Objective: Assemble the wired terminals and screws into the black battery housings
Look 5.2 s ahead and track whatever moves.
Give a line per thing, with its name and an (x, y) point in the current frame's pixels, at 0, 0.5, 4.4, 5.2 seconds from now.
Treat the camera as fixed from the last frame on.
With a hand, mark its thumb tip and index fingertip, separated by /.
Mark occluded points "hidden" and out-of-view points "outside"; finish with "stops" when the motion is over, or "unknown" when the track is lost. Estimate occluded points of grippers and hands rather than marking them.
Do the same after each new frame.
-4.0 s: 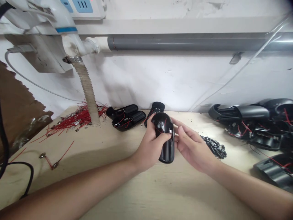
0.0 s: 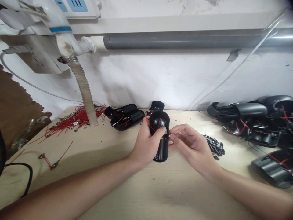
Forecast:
black battery housing with red wire: (161, 135) (162, 136) (120, 135) (120, 135)
left hand: (164, 127)/(160, 121) (166, 128)/(159, 123) (184, 167)/(178, 163) (193, 167)/(188, 158)
right hand: (171, 135)/(171, 132) (170, 135)/(174, 140) unknown

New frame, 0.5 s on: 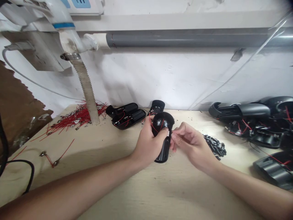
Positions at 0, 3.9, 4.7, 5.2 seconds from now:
black battery housing with red wire: (163, 136) (122, 134) stops
black battery housing with red wire: (275, 169) hidden hidden (176, 137)
left hand: (167, 128)/(161, 122) (185, 167)/(179, 163) (194, 167)/(189, 157) (177, 134)/(174, 129)

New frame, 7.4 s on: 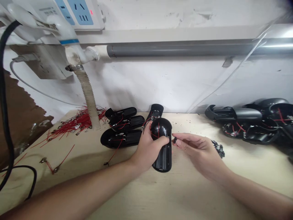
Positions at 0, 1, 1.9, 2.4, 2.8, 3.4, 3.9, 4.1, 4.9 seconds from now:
right hand: (174, 141)/(171, 135) (176, 146)/(178, 142) (176, 143)/(176, 141) (178, 144)/(176, 141) (176, 144)/(174, 140) (175, 142)/(176, 142) (175, 141)/(174, 140) (175, 141)/(174, 141) (175, 144)/(173, 143)

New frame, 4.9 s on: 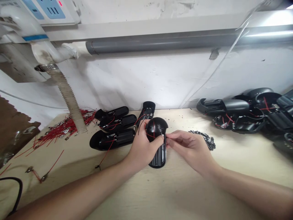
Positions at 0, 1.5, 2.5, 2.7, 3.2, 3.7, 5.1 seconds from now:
left hand: (161, 135)/(156, 126) (164, 136)/(159, 129) (175, 157)/(162, 119) (173, 156)/(164, 121) (174, 153)/(174, 144) (174, 158)/(170, 144) (177, 160)/(175, 137)
right hand: (166, 141)/(164, 140) (167, 141)/(169, 139) (169, 151)/(164, 130) (170, 152)/(162, 131) (169, 149)/(163, 131) (170, 150)/(164, 120) (169, 151)/(162, 121)

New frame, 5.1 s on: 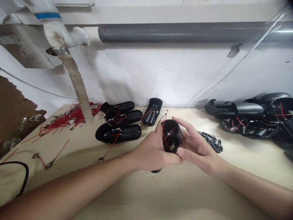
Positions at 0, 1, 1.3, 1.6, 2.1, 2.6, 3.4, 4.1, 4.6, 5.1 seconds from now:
black battery housing with red wire: (170, 141) (168, 139) (170, 138) (174, 139) (176, 140) (175, 130) (165, 123) (163, 123) (145, 119) (144, 118)
black battery housing with red wire: (237, 109) (237, 109) (237, 109) (237, 109) (237, 109) (237, 109) (237, 109) (233, 108) (243, 103) hidden
left hand: (186, 159)/(184, 136) (169, 139)/(169, 121) (175, 141)/(170, 122) (178, 145)/(174, 124) (182, 148)/(177, 125) (178, 149)/(169, 116) (171, 140)/(168, 126) (195, 151)/(191, 134) (176, 136)/(171, 122) (187, 140)/(184, 118)
right hand: (178, 149)/(172, 119) (177, 137)/(170, 116) (175, 139)/(172, 123) (176, 141)/(177, 126) (178, 143)/(180, 125) (181, 128)/(179, 117) (184, 135)/(181, 123) (234, 111)/(230, 97) (247, 107)/(243, 96) unknown

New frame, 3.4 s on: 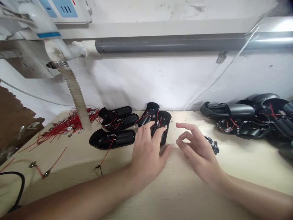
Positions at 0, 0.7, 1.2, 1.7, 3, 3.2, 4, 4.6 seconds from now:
black battery housing with red wire: (162, 126) (160, 127) (142, 124) stops
black battery housing with red wire: (230, 111) (227, 109) (236, 104) hidden (158, 134) (158, 135) (159, 133) (161, 135)
small black screw-like part: hidden hidden hidden hidden (191, 136) (190, 133) (171, 128) (169, 131)
left hand: (168, 143)/(165, 129) (191, 153)/(188, 136) (173, 139)/(168, 125) (183, 143)/(179, 121) (166, 128)/(157, 124) (166, 131)/(157, 125) (164, 127)/(155, 121) (166, 129)/(156, 122)
right hand: (179, 138)/(176, 126) (228, 112)/(223, 99) (240, 108)/(236, 98) unknown

